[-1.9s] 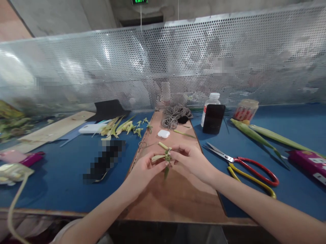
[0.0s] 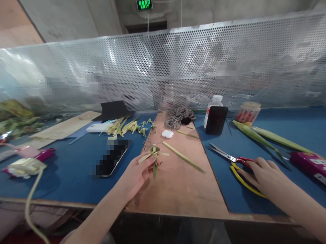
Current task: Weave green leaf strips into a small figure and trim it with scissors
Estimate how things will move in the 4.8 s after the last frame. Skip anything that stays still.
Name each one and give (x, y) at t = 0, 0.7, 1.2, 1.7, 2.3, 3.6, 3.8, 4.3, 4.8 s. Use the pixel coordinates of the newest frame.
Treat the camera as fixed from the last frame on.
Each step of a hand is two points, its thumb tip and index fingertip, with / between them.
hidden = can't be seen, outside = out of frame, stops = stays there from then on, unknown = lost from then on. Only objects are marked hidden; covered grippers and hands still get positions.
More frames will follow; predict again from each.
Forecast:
woven green leaf figure: (154, 155) (155, 154) (150, 156) (152, 159) (156, 162) (158, 162) (159, 162) (158, 162) (156, 161)
red and yellow scissors: hidden (214, 182) (188, 191) (185, 191) (185, 192) (181, 194) (182, 195) (182, 198) (183, 199)
left hand: (157, 156)/(157, 158) (158, 156)/(158, 156) (154, 157)/(153, 160) (158, 162)/(157, 162) (160, 165)/(161, 164) (157, 167)/(154, 163) (158, 166)/(154, 165) (157, 163)/(153, 163) (157, 163)/(154, 162)

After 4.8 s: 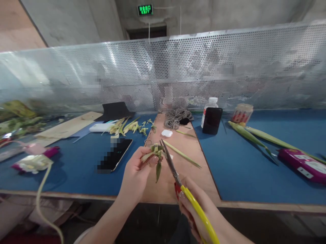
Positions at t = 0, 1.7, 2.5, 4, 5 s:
left hand: (157, 156)/(155, 155) (157, 159)/(159, 155) (157, 156)/(159, 156) (160, 161)/(158, 158) (163, 165)/(162, 161)

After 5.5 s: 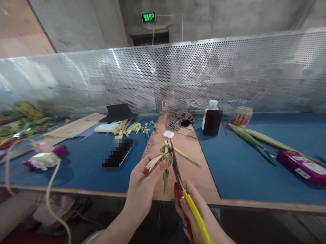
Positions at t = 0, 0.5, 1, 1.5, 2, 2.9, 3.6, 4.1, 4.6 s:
woven green leaf figure: (165, 155) (165, 155) (160, 156) (153, 150) (153, 143) (161, 153) stops
red and yellow scissors: (181, 186) (181, 186) (191, 178) (185, 178) (182, 186) (182, 182) (182, 186) (181, 190) (180, 189)
left hand: (165, 162)/(164, 159) (166, 162)/(165, 158) (165, 162)/(153, 145) (159, 153)/(159, 153) (157, 146)/(157, 145) (169, 157)/(168, 157) (169, 159)/(165, 159) stops
right hand: (180, 193)/(176, 198) (179, 193)/(174, 194) (187, 181)/(183, 188) (182, 185)/(179, 185) (179, 193)/(174, 193) (178, 188)/(178, 194) (179, 192)/(180, 199) (177, 195)/(179, 204) (177, 194)/(179, 204)

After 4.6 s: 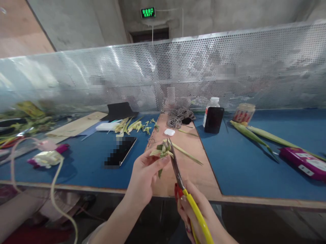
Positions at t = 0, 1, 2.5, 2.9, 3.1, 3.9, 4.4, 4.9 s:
right hand: (179, 191)/(181, 201) (179, 196)/(172, 193) (180, 194)/(184, 201) unknown

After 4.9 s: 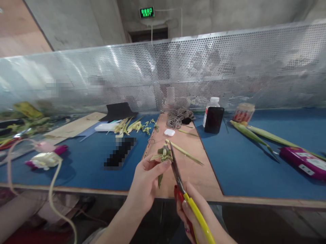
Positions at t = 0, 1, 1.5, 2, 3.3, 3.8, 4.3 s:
woven green leaf figure: (164, 155) (166, 158) (168, 153) (164, 151) (151, 154) stops
red and yellow scissors: (183, 190) (186, 186) (185, 184) (184, 186) (220, 158) stops
left hand: (171, 161)/(167, 161) (173, 162)/(170, 159) (168, 157)/(168, 161) (164, 155)/(164, 160) (171, 133)/(169, 129) (171, 134)/(171, 129) (170, 135)/(173, 129)
right hand: (182, 198)/(179, 202) (182, 189)/(180, 196) stops

